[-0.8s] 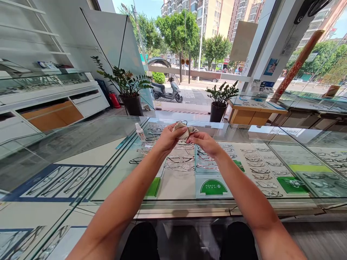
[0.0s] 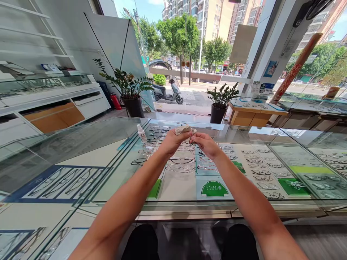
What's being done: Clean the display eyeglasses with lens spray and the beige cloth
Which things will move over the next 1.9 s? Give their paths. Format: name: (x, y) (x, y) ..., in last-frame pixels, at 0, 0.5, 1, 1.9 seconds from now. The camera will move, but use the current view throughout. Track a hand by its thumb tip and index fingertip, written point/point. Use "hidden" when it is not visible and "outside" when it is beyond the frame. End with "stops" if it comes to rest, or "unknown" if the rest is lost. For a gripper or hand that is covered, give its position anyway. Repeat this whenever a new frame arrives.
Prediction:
left hand: (193, 133)/(190, 132) (192, 133)/(190, 130) (185, 123)/(186, 126) (189, 129)/(182, 129)
right hand: (190, 138)/(190, 142) (193, 134)/(193, 138) (193, 134)/(192, 138) (202, 129)/(202, 135)

